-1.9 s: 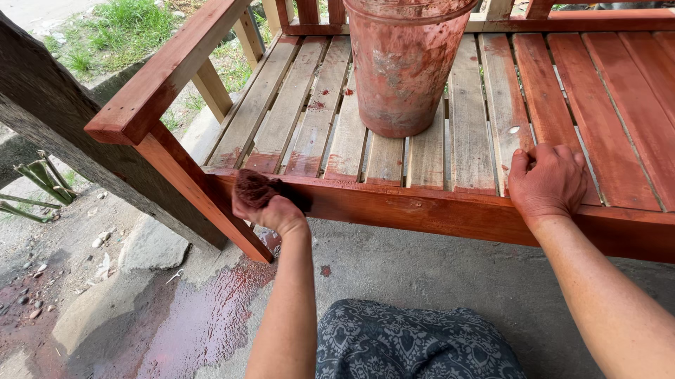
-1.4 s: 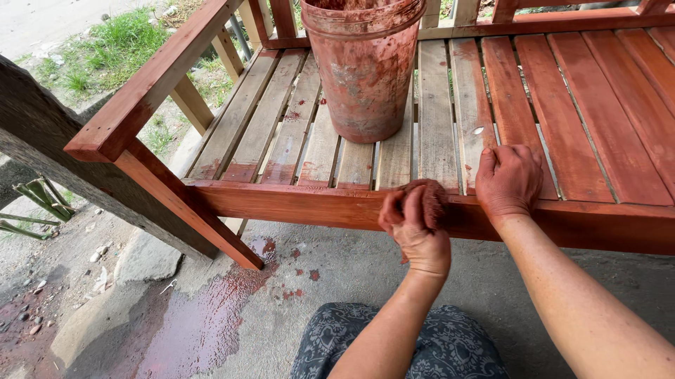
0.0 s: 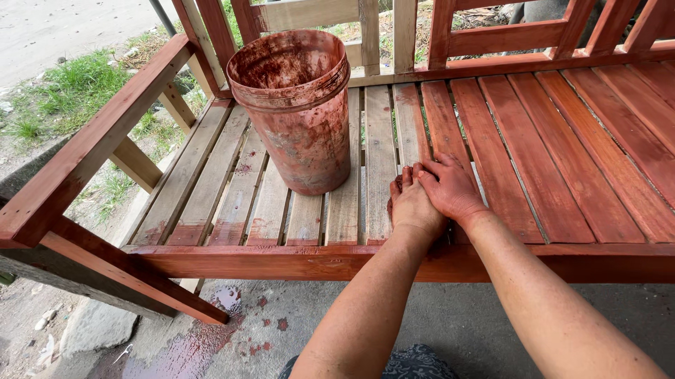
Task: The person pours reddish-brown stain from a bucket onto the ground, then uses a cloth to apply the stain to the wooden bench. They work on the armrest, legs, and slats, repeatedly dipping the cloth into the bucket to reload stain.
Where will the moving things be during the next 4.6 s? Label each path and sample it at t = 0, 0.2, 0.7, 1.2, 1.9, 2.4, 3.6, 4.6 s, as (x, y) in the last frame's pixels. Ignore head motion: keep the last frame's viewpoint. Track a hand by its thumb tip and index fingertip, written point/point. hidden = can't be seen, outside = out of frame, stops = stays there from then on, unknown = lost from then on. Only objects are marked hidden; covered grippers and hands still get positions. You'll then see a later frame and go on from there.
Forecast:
stain-soaked reddish-brown cloth: (420, 211) (418, 193) (409, 140) (403, 105) (417, 133) (429, 175) (441, 116) (439, 128)
left hand: (445, 195)/(425, 165) (440, 178)/(421, 149) (430, 131)/(415, 106) (414, 102)/(418, 95) (423, 142)/(432, 128) (435, 188)/(447, 178) (442, 112)/(450, 106) (438, 147)/(447, 125)
right hand: (420, 174)/(423, 162) (420, 156)/(421, 148) (414, 111)/(417, 107) (414, 94)/(413, 92) (434, 138)/(429, 130) (448, 187)/(443, 175) (451, 112)/(447, 102) (455, 125)/(444, 121)

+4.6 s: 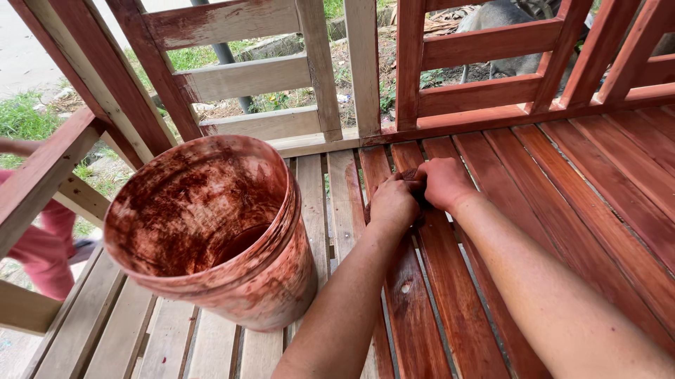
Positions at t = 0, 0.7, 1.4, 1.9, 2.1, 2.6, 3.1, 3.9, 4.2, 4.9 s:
stain-soaked reddish-brown cloth: (413, 189) (440, 310) (455, 301) (433, 309) (430, 281) (439, 175) (434, 143) (479, 258) (485, 280) (420, 177)
left hand: (416, 214)/(423, 188) (444, 341)/(467, 318) (453, 324)/(432, 275) (368, 315)/(380, 275) (370, 322)/(372, 279) (383, 253)/(376, 228) (387, 259)/(378, 232) (382, 244)/(377, 223) (383, 246)/(378, 222) (385, 256)/(375, 230)
right hand: (430, 185)/(417, 179) (468, 324)/(457, 309) (460, 314)/(474, 288) (441, 348)/(447, 294) (435, 307)/(430, 271) (444, 190)/(447, 169) (438, 148)/(439, 139) (483, 282)/(489, 266) (485, 316)/(497, 273) (418, 188)/(421, 170)

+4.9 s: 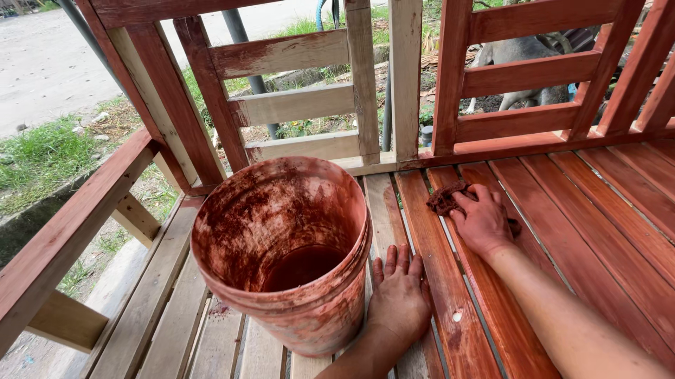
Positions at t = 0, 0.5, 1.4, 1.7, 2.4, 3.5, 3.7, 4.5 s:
stain-soaked reddish-brown cloth: (454, 202) (438, 180) (485, 267) (419, 233) (418, 187) (408, 180) (411, 182) (420, 245)
left hand: (426, 282)/(413, 255) (425, 284)/(414, 257) (413, 298)/(421, 262) (409, 282)/(392, 241) (424, 293)/(414, 256) (414, 269)/(420, 263) (414, 268)/(422, 273) (414, 278)/(407, 258)
right hand: (452, 213)/(454, 196) (439, 186)/(437, 174) (500, 277)/(503, 254) (423, 244)/(418, 225) (403, 179)/(402, 181) (398, 169)/(418, 164) (405, 171)/(421, 159) (427, 248)/(430, 235)

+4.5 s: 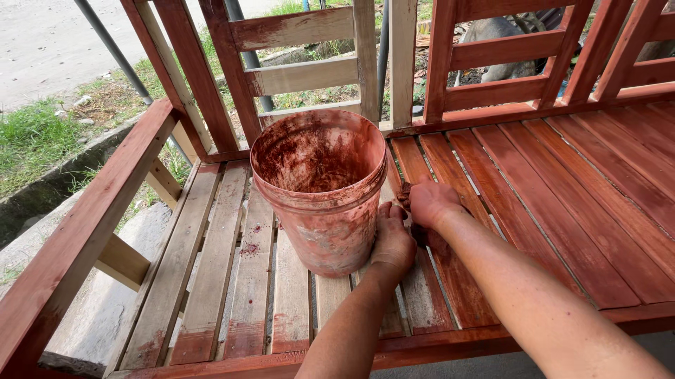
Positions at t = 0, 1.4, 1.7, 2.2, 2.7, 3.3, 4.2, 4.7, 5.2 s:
stain-soaked reddish-brown cloth: (413, 202) (426, 212) (419, 195) (422, 200) (443, 234) (434, 207) (451, 209) (434, 215) (450, 281)
left hand: (410, 228)/(403, 212) (412, 247)/(416, 225) (412, 245)/(417, 227) (408, 246)/(416, 227) (413, 244)/(416, 230) (408, 247)/(417, 229) (409, 250)/(419, 234) (409, 249)/(417, 234) (403, 248)/(412, 230)
right hand: (420, 204)/(422, 194) (426, 218)/(425, 212) (417, 194)/(418, 187) (425, 211)/(428, 204) (448, 243)/(448, 234) (432, 208)/(439, 202) (458, 191)/(467, 184) (421, 212)/(425, 196) (440, 300)/(442, 276)

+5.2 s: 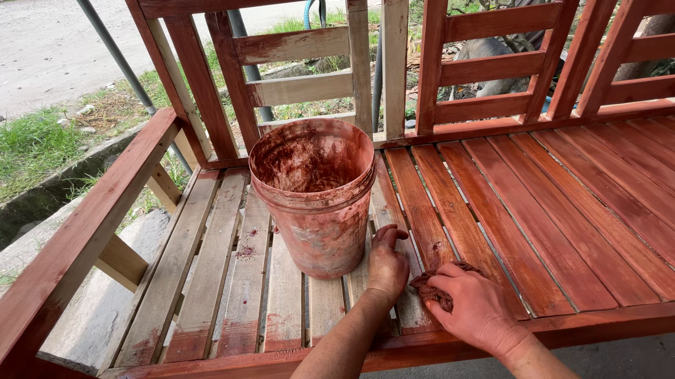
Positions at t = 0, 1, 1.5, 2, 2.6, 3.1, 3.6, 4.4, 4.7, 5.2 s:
stain-soaked reddish-brown cloth: (439, 286) (395, 216) (377, 175) (379, 168) (397, 234) (391, 210) (385, 170) (375, 168) (383, 169) (390, 162)
left hand: (395, 255)/(404, 238) (365, 214)/(363, 202) (365, 220)/(366, 208) (365, 220)/(363, 204) (361, 210)/(361, 195) (362, 212)/(361, 199) (366, 225)/(369, 208) (368, 229)/(371, 210) stops
right hand: (430, 305)/(431, 282) (381, 232)/(377, 216) (363, 182)/(363, 172) (358, 169)/(361, 162) (383, 262)/(382, 249) (381, 217)/(377, 209) (369, 171)/(370, 161) (373, 168)/(368, 156) (369, 166)/(366, 164) (359, 162)/(368, 152)

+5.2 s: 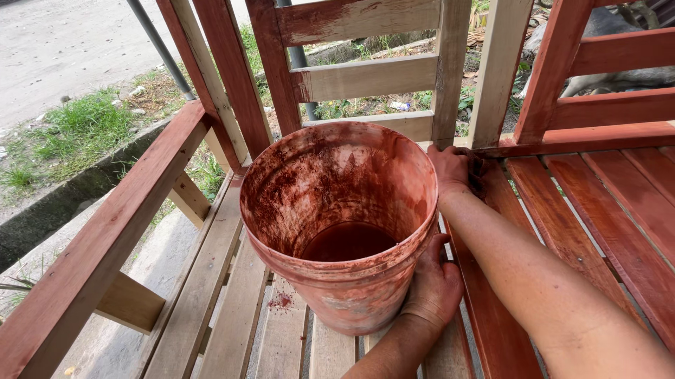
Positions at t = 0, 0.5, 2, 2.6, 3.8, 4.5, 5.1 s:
stain-soaked reddish-brown cloth: (464, 168) (465, 168) (516, 313) outside outside outside (642, 319)
left hand: (445, 267)/(446, 236) (441, 266)/(437, 233) (437, 262)/(443, 248) (451, 284)/(455, 268) (431, 289)/(441, 270) (430, 284)/(439, 267) (609, 276)/(588, 236)
right hand: (423, 166)/(434, 154) (426, 164)/(438, 154) (473, 333)/(467, 332) outside outside (571, 362)/(568, 327) (628, 338)/(645, 292)

